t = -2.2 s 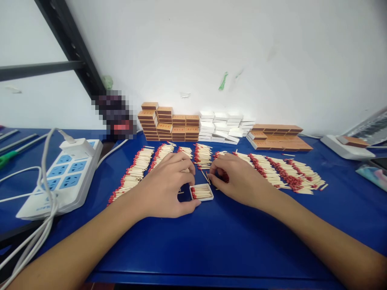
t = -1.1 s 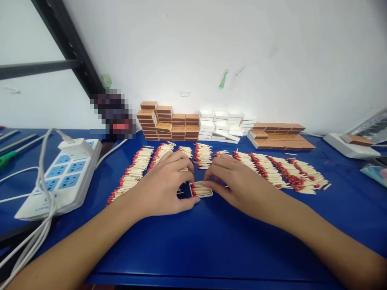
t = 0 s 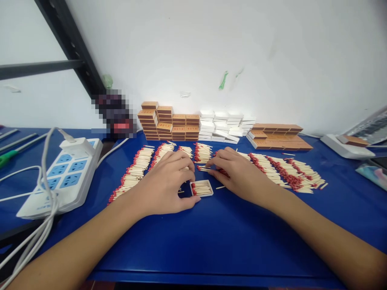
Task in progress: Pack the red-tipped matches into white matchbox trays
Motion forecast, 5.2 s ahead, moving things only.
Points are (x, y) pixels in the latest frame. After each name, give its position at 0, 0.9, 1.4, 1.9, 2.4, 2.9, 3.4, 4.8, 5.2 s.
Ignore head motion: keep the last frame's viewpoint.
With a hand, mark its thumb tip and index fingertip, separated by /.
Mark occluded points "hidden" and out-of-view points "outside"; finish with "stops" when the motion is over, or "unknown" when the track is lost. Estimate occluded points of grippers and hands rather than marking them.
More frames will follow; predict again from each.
red-tipped match: (205, 169) (205, 171) (202, 182) hidden hidden hidden hidden hidden hidden
red-tipped match: hidden hidden hidden hidden (204, 171) (204, 174) (204, 176) (201, 186) hidden
right hand: (211, 169)/(207, 171) (210, 170)/(210, 175) (208, 178)/(210, 183) (204, 183)/(202, 188) (208, 170)/(212, 174) (210, 173)/(213, 178) (211, 175)/(217, 181) (208, 185)/(209, 191) (207, 185)/(202, 193)

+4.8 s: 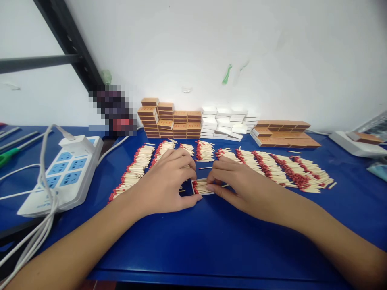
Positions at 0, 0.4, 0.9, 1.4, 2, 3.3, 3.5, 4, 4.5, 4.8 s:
right hand: (210, 184)/(211, 190) (209, 184)/(204, 192) (206, 184)/(206, 187) (206, 179)/(210, 185) (209, 184)/(201, 192) (207, 184)/(207, 187) (206, 184)/(207, 187) (209, 183)/(209, 187) (209, 180)/(209, 184) (221, 157)/(225, 164)

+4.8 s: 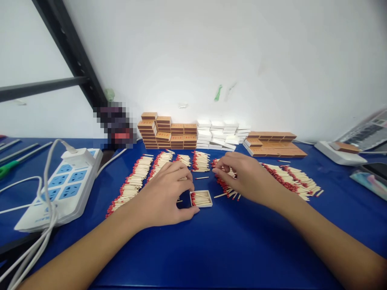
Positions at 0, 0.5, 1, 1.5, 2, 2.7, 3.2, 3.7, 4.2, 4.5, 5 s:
white matchbox tray: (201, 199) (201, 196) (201, 193) (205, 178) (209, 169) (210, 161) (207, 170) (208, 172) (210, 172) (209, 173) (211, 167)
brown matchbox sleeve: (163, 136) (163, 136) (164, 133) (161, 130) (163, 133) (188, 163) (189, 170) stops
left hand: (198, 207)/(193, 196) (198, 206)/(193, 195) (166, 138)/(167, 137) (163, 138)/(165, 135) (166, 142)/(162, 137) (192, 174)/(187, 159) (191, 180)/(186, 163) (191, 180)/(184, 166) (193, 177)/(186, 162) (192, 176)/(187, 163) (193, 177)/(184, 167)
right hand: (217, 168)/(220, 174) (225, 160)/(229, 163) (209, 204)/(208, 190) (213, 187)/(217, 177) (215, 175)/(220, 168) (214, 170)/(224, 166) (212, 178)/(218, 172) (214, 181)/(220, 172) (216, 181)/(222, 171) (215, 181)/(221, 171) (216, 173)/(209, 160)

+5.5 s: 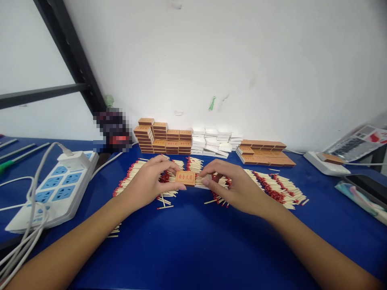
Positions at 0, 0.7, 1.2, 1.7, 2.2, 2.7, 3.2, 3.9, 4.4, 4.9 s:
brown matchbox sleeve: (186, 178) (189, 185) (189, 184) (190, 178) (194, 180) (268, 146) (263, 151) (258, 149) stops
white matchbox tray: hidden hidden hidden hidden hidden hidden hidden hidden (233, 146) (226, 139)
left hand: (186, 188)/(180, 173) (189, 196)/(183, 178) (189, 194)/(183, 178) (191, 188)/(181, 173) (196, 199)/(187, 175) (188, 184)/(186, 177) (184, 180)/(184, 180) (185, 184)/(185, 183) (185, 184)/(185, 184) (184, 181)/(185, 179)
right hand: (202, 180)/(200, 181) (201, 181)/(203, 185) (201, 178)/(204, 182) (200, 178)/(198, 201) (193, 180)/(192, 189) (269, 142)/(271, 150) (260, 150)/(263, 157) (261, 144)/(259, 148) (229, 148)/(229, 151) (230, 143)/(231, 147)

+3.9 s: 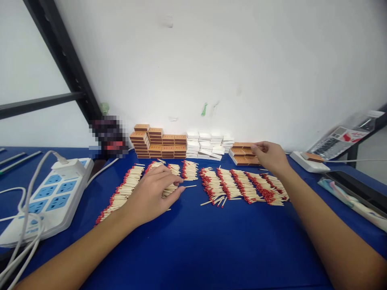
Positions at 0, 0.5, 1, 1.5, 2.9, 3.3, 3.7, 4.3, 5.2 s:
white matchbox tray: hidden (226, 149) (219, 143) (191, 204) (188, 200) stops
left hand: (182, 186)/(182, 186) (182, 187)/(182, 187) (181, 184)/(182, 182) (190, 215)/(185, 199) (183, 209)/(180, 199) stops
right hand: (251, 146)/(250, 150) (223, 151)/(223, 153) (222, 147)/(224, 150) (195, 203)/(194, 208) (191, 181)/(193, 184) (194, 186)/(196, 187) (195, 187)/(198, 192) (196, 187)/(198, 193) (198, 186)/(202, 193)

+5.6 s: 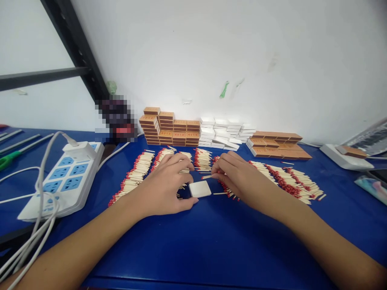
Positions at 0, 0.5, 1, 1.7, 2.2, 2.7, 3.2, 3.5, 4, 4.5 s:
red-tipped match: (207, 177) (200, 194) (203, 195) hidden hidden hidden hidden hidden hidden hidden
red-tipped match: hidden hidden (204, 172) (205, 176) (204, 176) (203, 181) (201, 192) stops
red-tipped match: hidden hidden hidden hidden hidden (203, 170) (203, 169) (202, 173) (203, 173) (202, 179)
right hand: (215, 172)/(216, 180) (206, 185)/(207, 193) (211, 172)/(209, 174) (213, 175)/(218, 182) (210, 174)/(210, 176) (211, 177)/(214, 184) (211, 170)/(208, 172) (208, 171)/(207, 175) (210, 171)/(211, 176) (205, 177)/(203, 180)

